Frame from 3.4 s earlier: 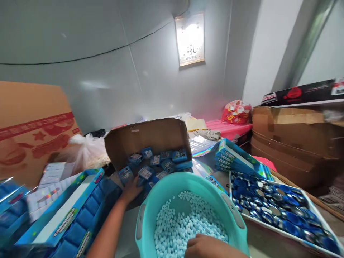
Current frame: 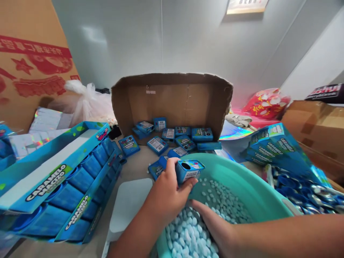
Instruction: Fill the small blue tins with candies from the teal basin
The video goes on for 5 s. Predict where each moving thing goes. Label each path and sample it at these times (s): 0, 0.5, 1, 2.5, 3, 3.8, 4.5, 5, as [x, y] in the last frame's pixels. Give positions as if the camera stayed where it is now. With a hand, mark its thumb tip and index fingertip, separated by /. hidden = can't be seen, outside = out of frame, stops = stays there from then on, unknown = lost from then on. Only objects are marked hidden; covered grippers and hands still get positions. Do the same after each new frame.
small blue tin: [189, 173] [181, 170] [202, 192] [204, 198] [203, 197] [202, 197] [203, 189] [200, 187]
handful of pale blue candies: hidden [195, 215] [240, 208] [219, 178] [218, 181] [215, 191] [217, 186] [217, 186]
left hand: [193, 180]/[182, 163] [183, 162]/[171, 151] [216, 208]/[215, 188] [212, 210]/[221, 187] [211, 208]/[222, 190] [209, 202]/[218, 197] [209, 199]/[210, 181] [206, 193]/[209, 177]

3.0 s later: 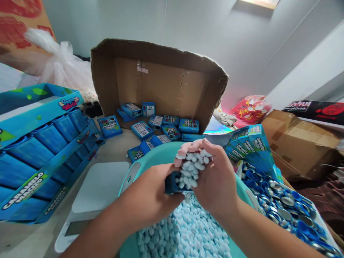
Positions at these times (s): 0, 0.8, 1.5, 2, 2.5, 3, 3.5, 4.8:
small blue tin: [175, 183] [175, 183] [177, 176] [174, 174] [169, 176] [169, 177] [167, 175] [172, 162]
handful of pale blue candies: [192, 168] [186, 176] [189, 171] [189, 171] [186, 173] [184, 173] hidden [179, 156]
left hand: [181, 194]/[195, 177] [180, 189]/[190, 184] [181, 186]/[186, 168] [179, 179]/[186, 164] [185, 182]/[190, 166] [175, 184]/[178, 180] [175, 185]/[180, 175] [179, 171]/[174, 151]
right hand: [202, 139]/[192, 152] [199, 151]/[180, 166] [212, 146]/[191, 158] [196, 157]/[181, 166] [175, 167]/[176, 185] [172, 177]/[163, 171] [174, 179]/[165, 163] [196, 147]/[190, 153]

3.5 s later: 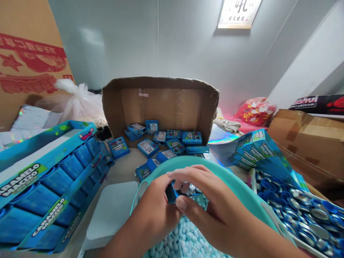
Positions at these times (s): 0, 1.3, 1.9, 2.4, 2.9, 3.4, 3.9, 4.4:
small blue tin: [174, 192] [178, 178] [176, 184] [177, 189] [176, 190] [176, 190] [177, 188] [169, 173]
handful of pale blue candies: hidden [183, 172] [182, 178] [180, 183] [182, 190] hidden hidden hidden
left hand: [183, 203]/[186, 192] [185, 187]/[179, 167] [183, 189]/[181, 170] [186, 193]/[188, 175] [187, 193]/[188, 175] [186, 193]/[189, 174] [189, 192]/[187, 176] [181, 178]/[169, 160]
right hand: [178, 196]/[168, 181] [196, 163]/[192, 169] [191, 170]/[189, 181] [186, 175]/[186, 185] [184, 176]/[182, 187] [187, 178]/[182, 184] [195, 173]/[187, 182] [197, 164]/[188, 169]

